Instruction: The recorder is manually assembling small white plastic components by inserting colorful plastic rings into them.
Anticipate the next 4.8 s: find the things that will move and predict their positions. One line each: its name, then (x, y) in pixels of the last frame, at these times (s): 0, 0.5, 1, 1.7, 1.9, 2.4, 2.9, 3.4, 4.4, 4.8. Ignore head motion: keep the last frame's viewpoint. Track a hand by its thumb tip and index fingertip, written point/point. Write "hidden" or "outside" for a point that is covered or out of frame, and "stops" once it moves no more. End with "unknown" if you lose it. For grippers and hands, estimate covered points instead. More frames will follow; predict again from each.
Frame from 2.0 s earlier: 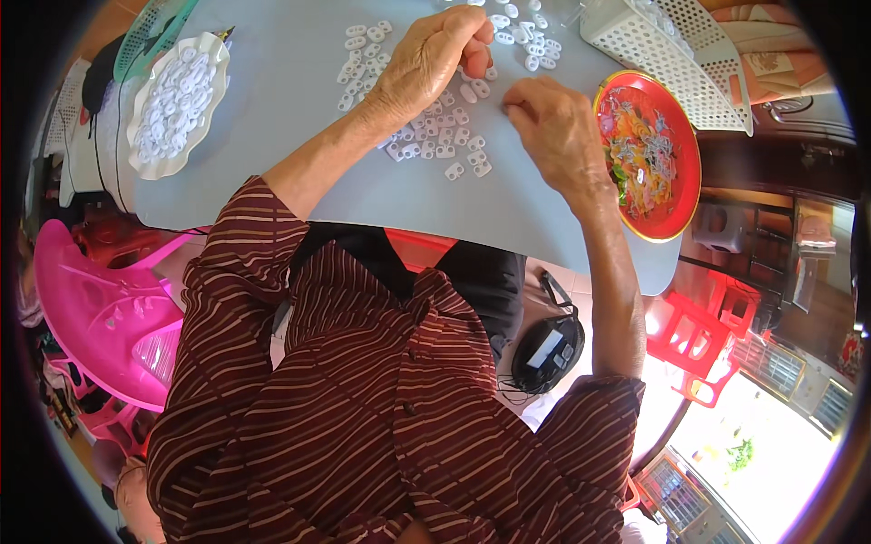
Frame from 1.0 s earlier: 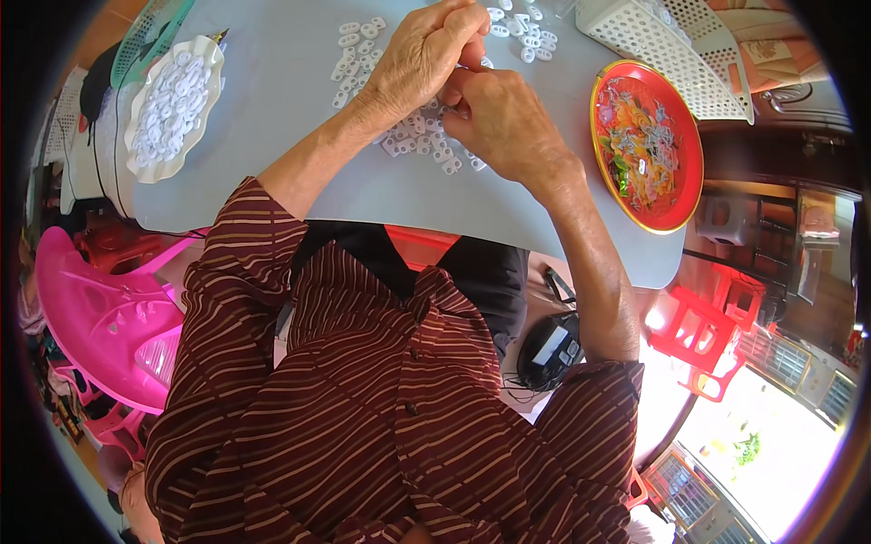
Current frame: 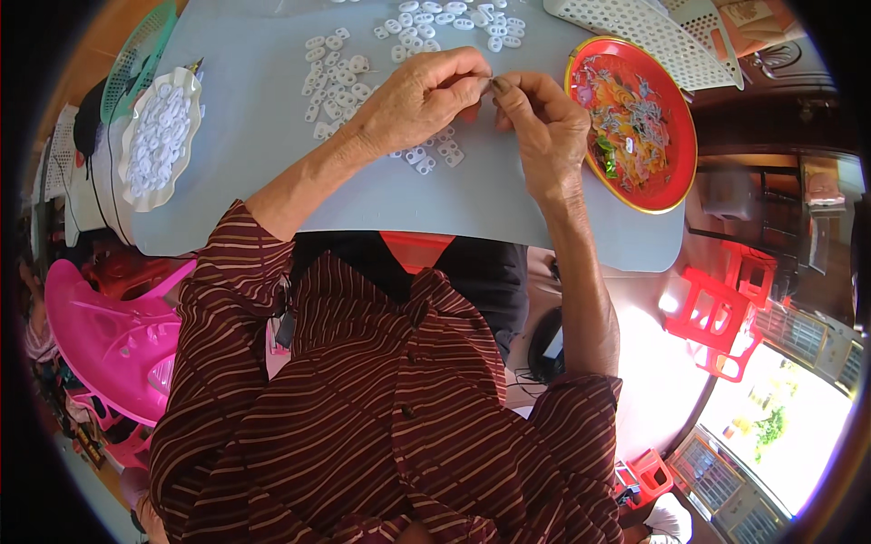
white two-hole plastic plate: (490, 84) (489, 103) (489, 109) (487, 99) (492, 103) (495, 97) (495, 100) (497, 99) (502, 110) (501, 108)
small metal pin: hidden hidden hidden hidden (497, 109) (502, 93) (502, 95) (503, 95) (506, 103) (511, 103)
left hand: (484, 85)/(481, 90) (482, 103)/(478, 113) (484, 106)/(478, 116) (485, 100)/(481, 113) (484, 96)/(479, 108) (488, 93)/(484, 105) (490, 96)/(487, 105) (491, 97)/(489, 109) (501, 108)/(496, 119) (496, 103)/(491, 109)
right hand: (501, 86)/(496, 86) (588, 73)/(584, 70) (610, 84)/(607, 81) (578, 93)/(582, 91) (510, 116)/(506, 116) (516, 92)/(520, 79) (515, 96)/(523, 82) (520, 97)/(530, 84) (517, 102)/(510, 109) (528, 95)/(512, 106)

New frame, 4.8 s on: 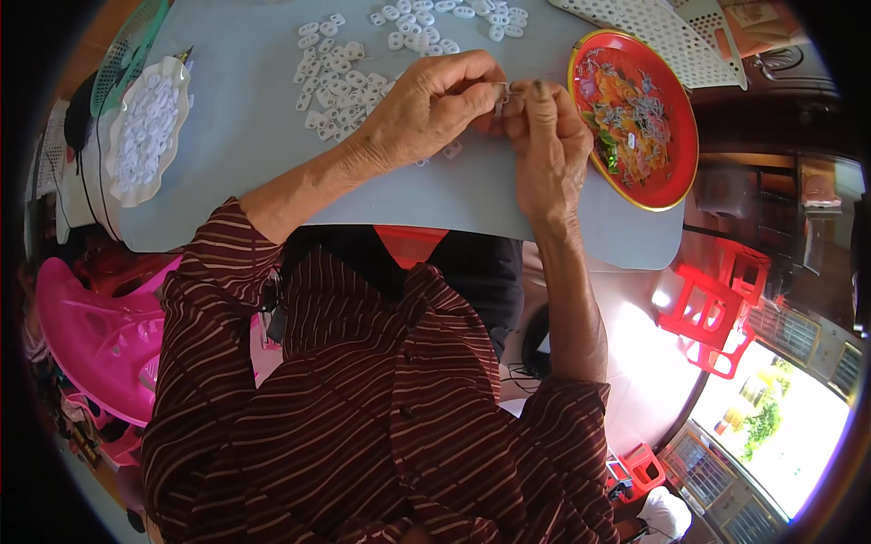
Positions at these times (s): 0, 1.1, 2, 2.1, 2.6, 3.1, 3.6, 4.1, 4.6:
white oval plastic cap: hidden outside (488, 65) (492, 67) (495, 71) (510, 73) (504, 72) (505, 76) (504, 80)
left hand: (496, 93)/(491, 99) (452, 49)/(455, 40) (486, 54)/(496, 53) (491, 57)/(502, 56) (499, 61)/(502, 60) (503, 67)/(487, 80) (495, 63)/(484, 77) (499, 71)/(488, 85) (500, 77)/(487, 82)
right hand: (530, 85)/(513, 96) (511, 88)/(502, 90) (501, 89)/(505, 71) (498, 91)/(510, 69) (499, 93)/(515, 68) (518, 89)/(525, 68) (513, 90)/(519, 72) stops

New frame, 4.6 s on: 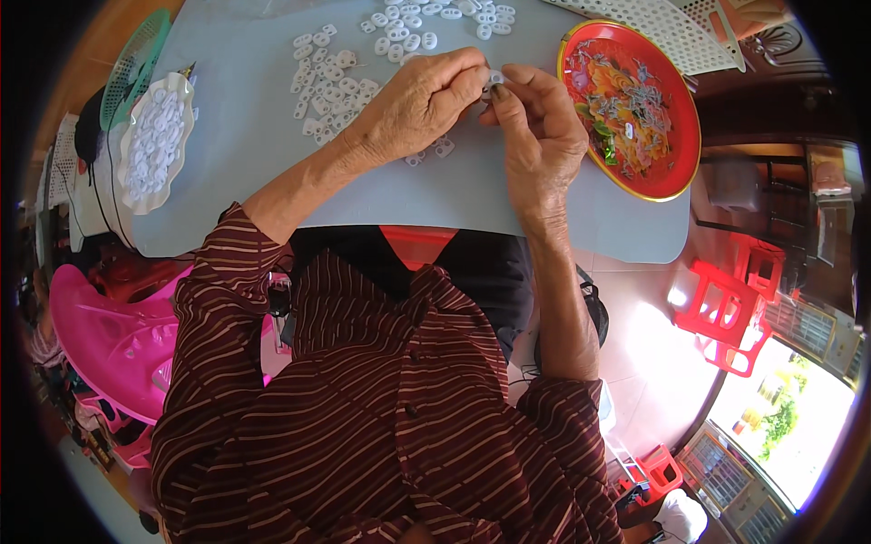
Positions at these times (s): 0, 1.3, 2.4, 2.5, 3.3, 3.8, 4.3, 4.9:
white two-hole plastic plate: (487, 92) (492, 98) (429, 79) hidden hidden hidden hidden hidden
white oval plastic cap: (494, 78) (492, 96) (429, 78) hidden hidden hidden hidden hidden
white two-hole plastic plate: hidden hidden hidden hidden (435, 115) (449, 110) (463, 105) (473, 89)
left hand: (489, 75)/(479, 81) (484, 86)/(472, 99) (518, 219)/(504, 207) (517, 236)/(499, 221) (473, 206)/(469, 198) (443, 82)/(428, 98) (452, 87)/(444, 101) (463, 94)/(466, 95)
right hand: (502, 91)/(509, 71) (477, 112)/(493, 96) (443, 75)/(438, 68) (450, 89)/(446, 84) (443, 110)/(444, 104) (471, 102)/(473, 92) (478, 111)/(481, 100) (487, 90)/(481, 88)

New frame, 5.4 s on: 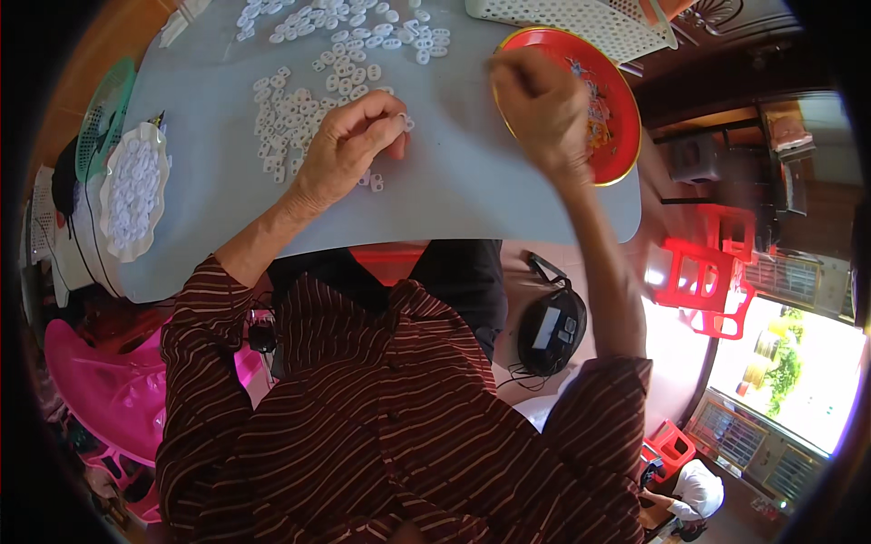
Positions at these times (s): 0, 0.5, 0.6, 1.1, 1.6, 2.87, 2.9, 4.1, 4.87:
white two-hole plastic plate: (407, 122) (410, 123) (411, 122) (420, 129) (416, 135) (426, 130) (425, 131) (433, 121) (436, 120)
left hand: (398, 123)/(404, 129) (403, 124)/(405, 132) (404, 122)/(406, 130) (407, 127)/(409, 135) (403, 133)/(410, 136) (416, 131)/(425, 134) (417, 132)/(425, 135) (390, 96)/(394, 97) (398, 103)/(403, 87)
right hand: (501, 71)/(497, 67) (529, 76)/(537, 74) (533, 77)/(539, 74) (433, 144)/(425, 136) (440, 132)/(438, 113) (439, 126)/(448, 107) (439, 126)/(449, 107) (433, 123)/(438, 118) (437, 122)/(434, 120)

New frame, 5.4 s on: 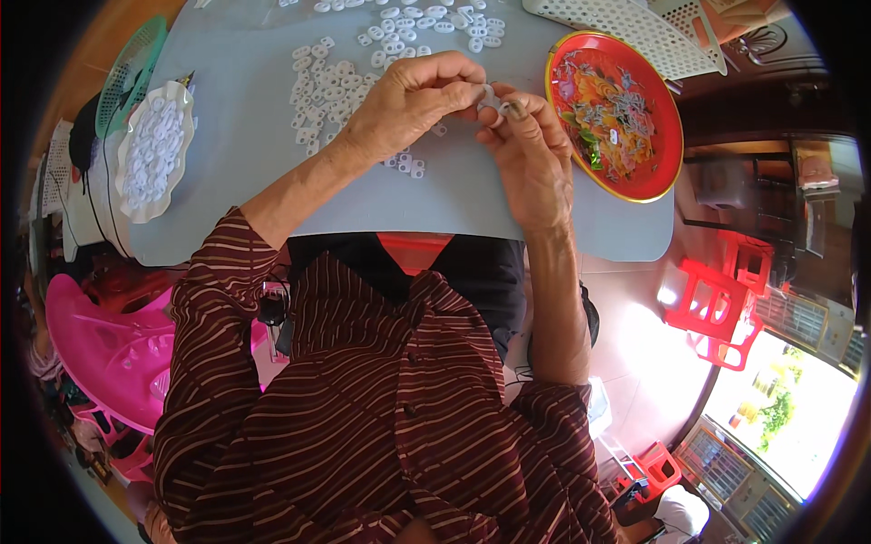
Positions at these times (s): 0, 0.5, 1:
white two-hole plastic plate: (505, 109) (489, 112) (480, 105)
left hand: (474, 86)/(481, 85) (477, 95)/(469, 112) (470, 82)/(476, 100)
right hand: (520, 108)/(504, 98) (503, 113)/(493, 105) (491, 114)/(489, 102)

